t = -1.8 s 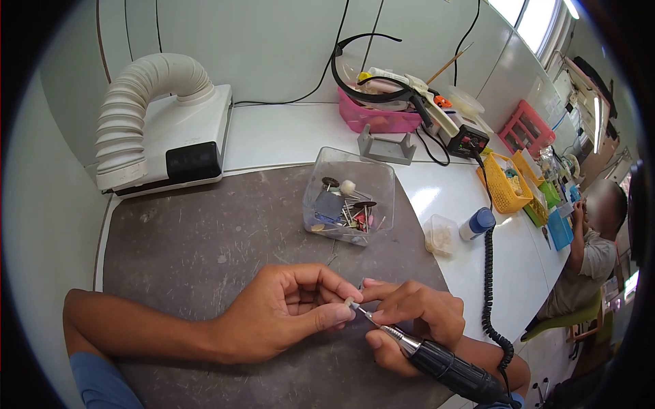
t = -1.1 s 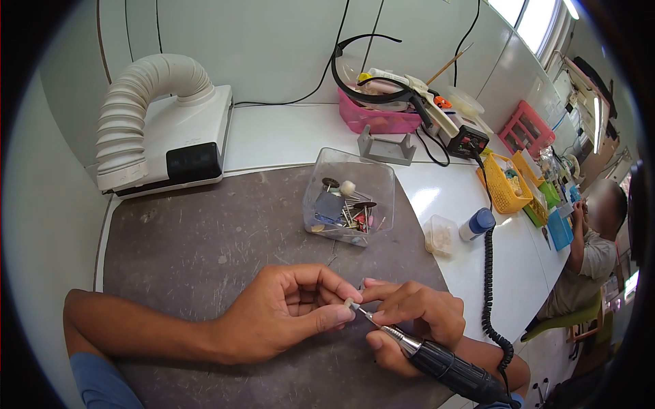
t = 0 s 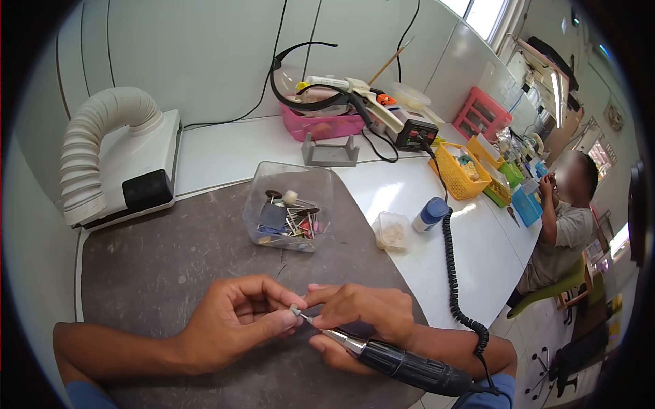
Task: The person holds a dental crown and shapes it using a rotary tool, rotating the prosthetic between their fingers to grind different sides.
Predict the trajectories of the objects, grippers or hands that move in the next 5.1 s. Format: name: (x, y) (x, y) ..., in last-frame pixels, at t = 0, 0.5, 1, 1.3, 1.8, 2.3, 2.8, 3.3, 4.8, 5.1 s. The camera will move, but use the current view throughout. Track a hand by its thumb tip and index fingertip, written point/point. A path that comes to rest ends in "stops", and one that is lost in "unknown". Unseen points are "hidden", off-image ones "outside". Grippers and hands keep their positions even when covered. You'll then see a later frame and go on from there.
black and silver rotary handpiece: (391, 360) (390, 357) (390, 356) (395, 346) (386, 353) (387, 346) (391, 331) (395, 324) (387, 324) (382, 329)
left hand: (293, 320)/(301, 305) (289, 317)/(295, 306) (289, 316)/(294, 303) (288, 313)/(291, 304) (295, 317)/(295, 287) (270, 306)/(271, 296) (296, 317)/(290, 292) (291, 320)/(294, 307) (299, 323)/(296, 305) (297, 320)/(300, 301)
right hand: (313, 338)/(322, 317) (317, 335)/(325, 317) (318, 336)/(324, 317) (322, 324)/(334, 302) (317, 326)/(322, 314) (319, 315)/(330, 304) (317, 311)/(326, 295) (314, 306)/(318, 296) (315, 311)/(318, 296) (318, 311)/(321, 292)

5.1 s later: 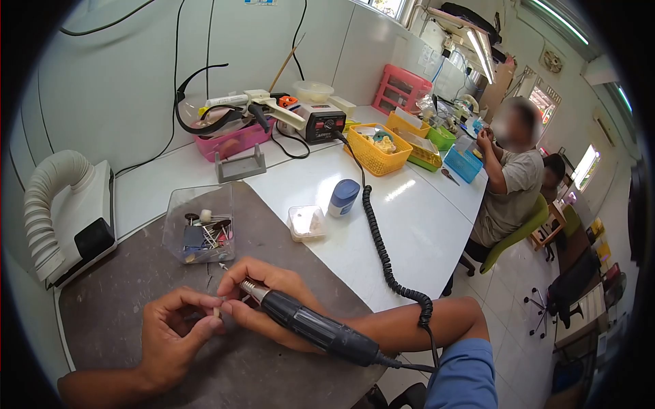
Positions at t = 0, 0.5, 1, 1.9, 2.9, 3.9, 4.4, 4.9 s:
black and silver rotary handpiece: (295, 316) (324, 334) (310, 334) (294, 342) (296, 343) (294, 343) stops
left hand: (218, 321)/(217, 303) (215, 322)/(218, 307) (210, 312)/(218, 297) stops
right hand: (228, 308)/(229, 292) (251, 321)/(237, 301) (238, 320)/(240, 304) (233, 328)/(235, 312) stops

